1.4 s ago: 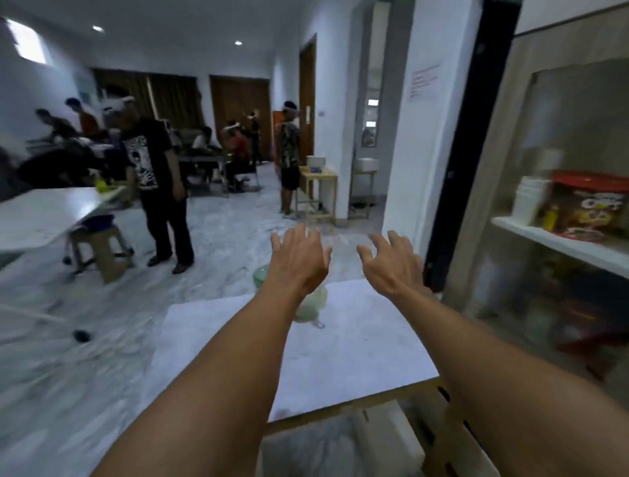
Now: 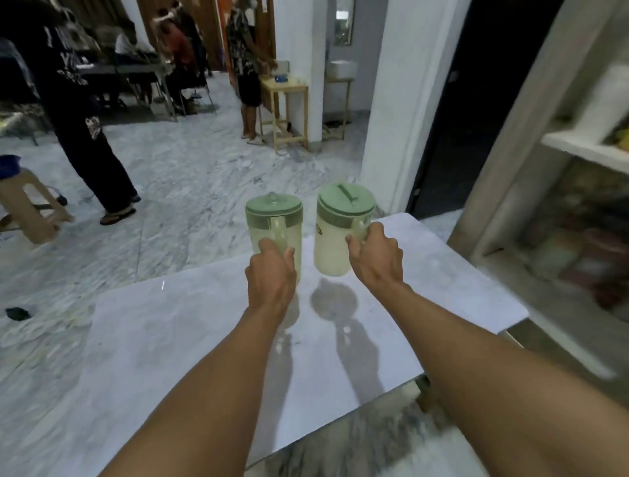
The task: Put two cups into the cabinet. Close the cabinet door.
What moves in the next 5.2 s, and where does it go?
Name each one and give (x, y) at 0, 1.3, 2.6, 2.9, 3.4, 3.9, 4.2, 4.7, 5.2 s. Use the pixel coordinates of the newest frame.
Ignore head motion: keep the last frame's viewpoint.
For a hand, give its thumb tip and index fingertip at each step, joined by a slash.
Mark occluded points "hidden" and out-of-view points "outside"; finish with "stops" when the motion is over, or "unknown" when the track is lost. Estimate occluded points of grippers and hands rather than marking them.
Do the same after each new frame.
translucent green lidded pitcher: (274, 237) outside outside stops
translucent green lidded pitcher: (341, 229) hidden outside stops

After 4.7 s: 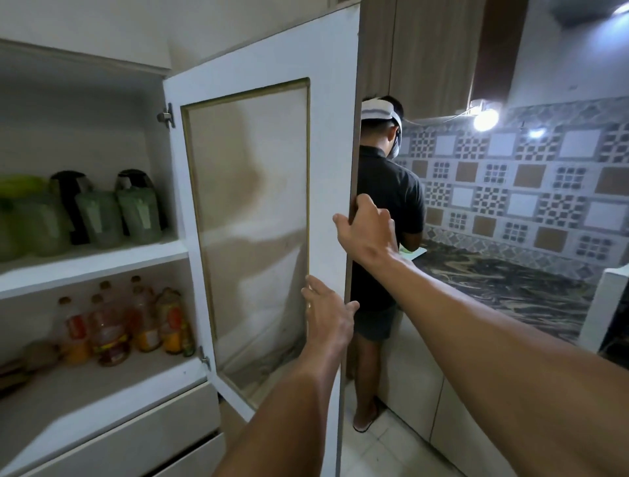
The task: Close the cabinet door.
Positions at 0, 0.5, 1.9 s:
wood-framed glass cabinet door: (260, 251) (209, 272) (137, 220)
left hand: (355, 299)/(306, 275) (173, 374)/(162, 358) outside
right hand: (337, 212)/(350, 210) (114, 253)/(139, 245) outside

